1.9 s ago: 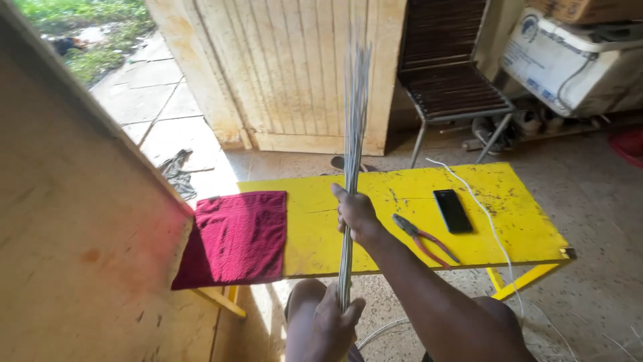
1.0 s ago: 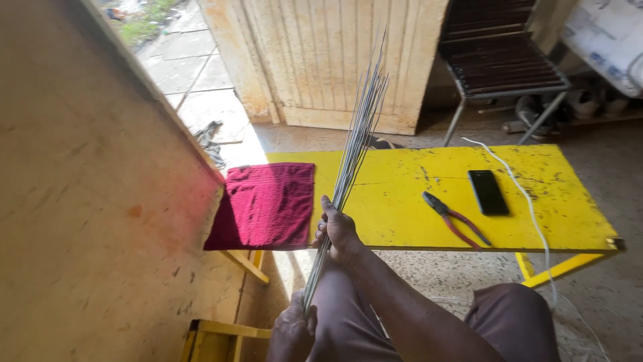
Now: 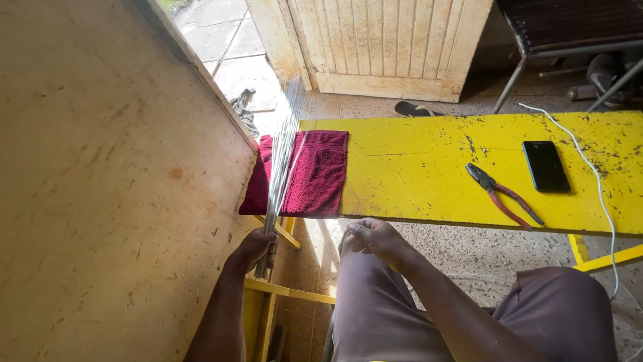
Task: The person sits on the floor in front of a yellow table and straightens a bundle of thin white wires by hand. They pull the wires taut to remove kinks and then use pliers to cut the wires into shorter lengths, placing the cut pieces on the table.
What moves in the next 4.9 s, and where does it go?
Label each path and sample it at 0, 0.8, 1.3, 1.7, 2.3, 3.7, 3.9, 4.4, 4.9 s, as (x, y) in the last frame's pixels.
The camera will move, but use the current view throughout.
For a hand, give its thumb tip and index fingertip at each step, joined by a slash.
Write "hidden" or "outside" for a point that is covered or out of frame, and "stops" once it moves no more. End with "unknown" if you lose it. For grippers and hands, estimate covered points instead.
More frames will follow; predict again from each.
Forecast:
bundle of straight wires: (275, 196) (275, 195) (280, 181) stops
single white wire: (599, 183) (599, 183) (599, 183) (599, 183) outside (628, 231) (598, 216) (630, 232) outside
left hand: (276, 239)/(277, 240) (263, 204)/(258, 196) (369, 179)/(382, 167) (413, 251)/(440, 256) (426, 248)/(442, 251) (520, 323)/(532, 330) (502, 309)/(518, 313) (482, 304)/(495, 287) (491, 322)/(507, 313)
right hand: (348, 223)/(347, 233) (437, 189)/(376, 199) (499, 233)/(488, 177) (544, 228)/(540, 226) outside/(636, 229) (586, 212)/(575, 190) (564, 202)/(552, 179) (601, 216)/(595, 197) (601, 225)/(596, 205)

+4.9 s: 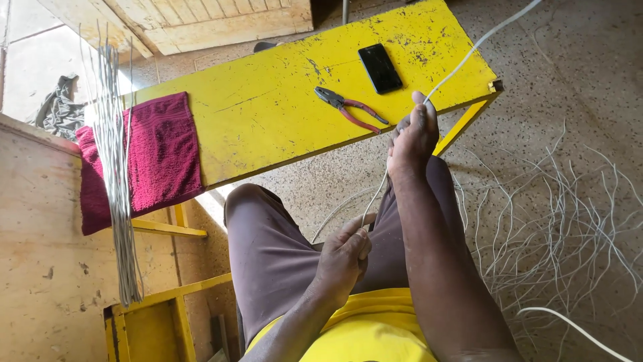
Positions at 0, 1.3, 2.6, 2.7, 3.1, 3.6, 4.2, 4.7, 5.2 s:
single white wire: (419, 113) (404, 115) (417, 107) (416, 106) (404, 113) (447, 99) (468, 89) (501, 86) (503, 97)
left hand: (363, 230)/(375, 216) (377, 223)/(391, 246) (379, 241)/(387, 210) (380, 239)/(385, 202) (379, 248)/(390, 214) (343, 227)/(364, 222) (364, 236)/(375, 245) (356, 246)/(376, 235) (365, 264)/(367, 234)
right hand: (420, 109)/(415, 91) (403, 101)/(387, 87) (413, 100)/(406, 75) (410, 99)/(403, 74) (393, 106)/(381, 84) (445, 92)/(445, 67) (463, 88)/(464, 59) (496, 80)/(498, 44) (496, 93)/(499, 66)

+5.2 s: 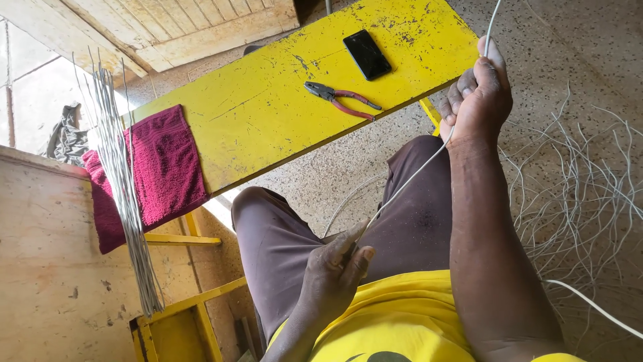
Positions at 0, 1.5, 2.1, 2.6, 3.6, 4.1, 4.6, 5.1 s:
single white wire: (484, 65) (460, 75) (436, 83) (450, 77) (450, 82) (440, 84) (416, 90) (402, 93)
left hand: (369, 251)/(368, 221) (369, 248)/(374, 224) (381, 265)/(401, 237) (369, 221)/(369, 207) (359, 214)/(366, 188) (373, 225)/(381, 199) (376, 215)/(377, 231) (378, 201)/(357, 236)
right hand: (480, 63)/(482, 35) (456, 68)/(457, 43) (430, 76)/(425, 55) (448, 65)/(449, 37) (446, 82)/(450, 54) (439, 80)/(438, 53) (421, 78)/(409, 59) (408, 80)/(391, 65)

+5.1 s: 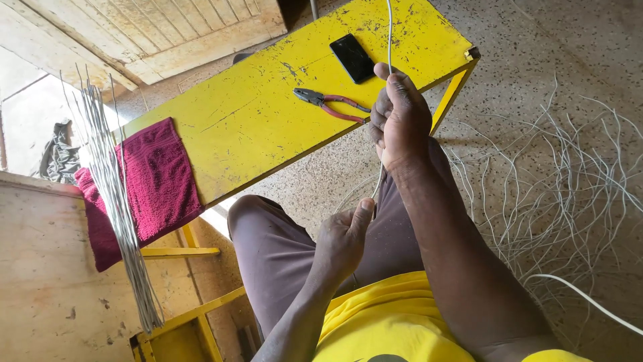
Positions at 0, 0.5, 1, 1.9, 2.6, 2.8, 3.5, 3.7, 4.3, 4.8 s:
single white wire: (388, 96) (392, 90) (399, 98) (390, 131) (400, 136) (392, 142) (397, 139) (394, 140) (391, 143) (389, 145)
left hand: (370, 204)/(352, 239) (367, 211)/(385, 222) (377, 229)/(374, 190) (370, 207)/(385, 187) (367, 214)/(373, 183) (371, 224)/(375, 192) (369, 220)/(374, 191) (371, 227)/(375, 187) (372, 214)/(373, 179) (377, 221)/(377, 182)
right hand: (392, 82)/(376, 68) (398, 67)/(378, 55) (404, 68)/(386, 57) (410, 69)/(391, 70) (427, 74)/(410, 94) (400, 80)/(393, 101) (419, 72)/(406, 97) (415, 75)/(403, 101) (411, 74)/(399, 57) (394, 80)/(380, 70)

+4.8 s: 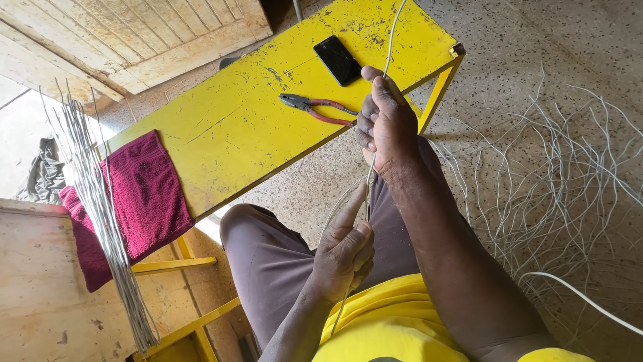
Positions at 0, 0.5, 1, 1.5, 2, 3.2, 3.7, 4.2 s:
single white wire: (376, 149) (378, 149) (390, 134) (397, 133) (383, 144) (392, 134) (396, 137) (396, 138)
left hand: (367, 227)/(366, 186) (370, 225)/(372, 187) (365, 212)/(373, 228) (356, 214)/(355, 192) (363, 232)/(362, 204) (370, 204)/(379, 244) (374, 208)/(383, 248) (373, 185)/(397, 221)
right hand: (377, 82)/(363, 73) (379, 83)/(364, 75) (412, 68)/(394, 52) (427, 73)/(405, 60) (392, 86)/(372, 78) (407, 38)/(409, 85) (408, 41)/(409, 92) (440, 38)/(424, 92)

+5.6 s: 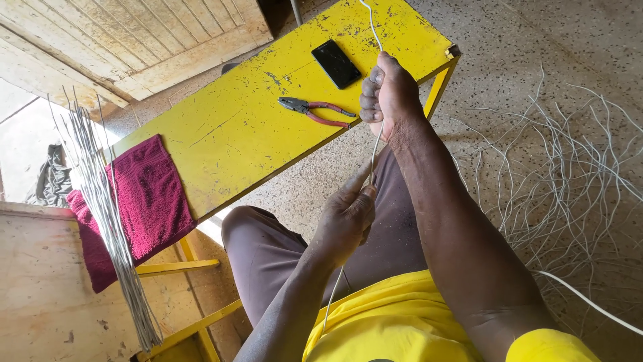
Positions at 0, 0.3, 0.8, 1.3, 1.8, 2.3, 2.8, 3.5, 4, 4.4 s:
single white wire: (375, 153) (368, 149) (377, 150) (376, 148) (346, 133) (275, 154) (263, 156) (268, 165) (269, 176) (262, 171)
left hand: (372, 190)/(375, 160) (367, 191)/(367, 160) (361, 166)/(385, 168) (371, 186)/(371, 160) (345, 182)/(344, 155) (263, 133)/(260, 120) (183, 109)/(219, 102) (188, 91)/(205, 116) (176, 108)/(200, 121) (178, 96)/(201, 117)
right hand: (384, 55)/(384, 79) (375, 56)/(370, 74) (377, 54)/(359, 44) (407, 39)/(394, 27) (374, 36)/(362, 28) (290, 180)/(278, 168) (314, 191)/(299, 177) (310, 202)/(294, 176) (292, 208)/(283, 184) (292, 203)/(283, 184)

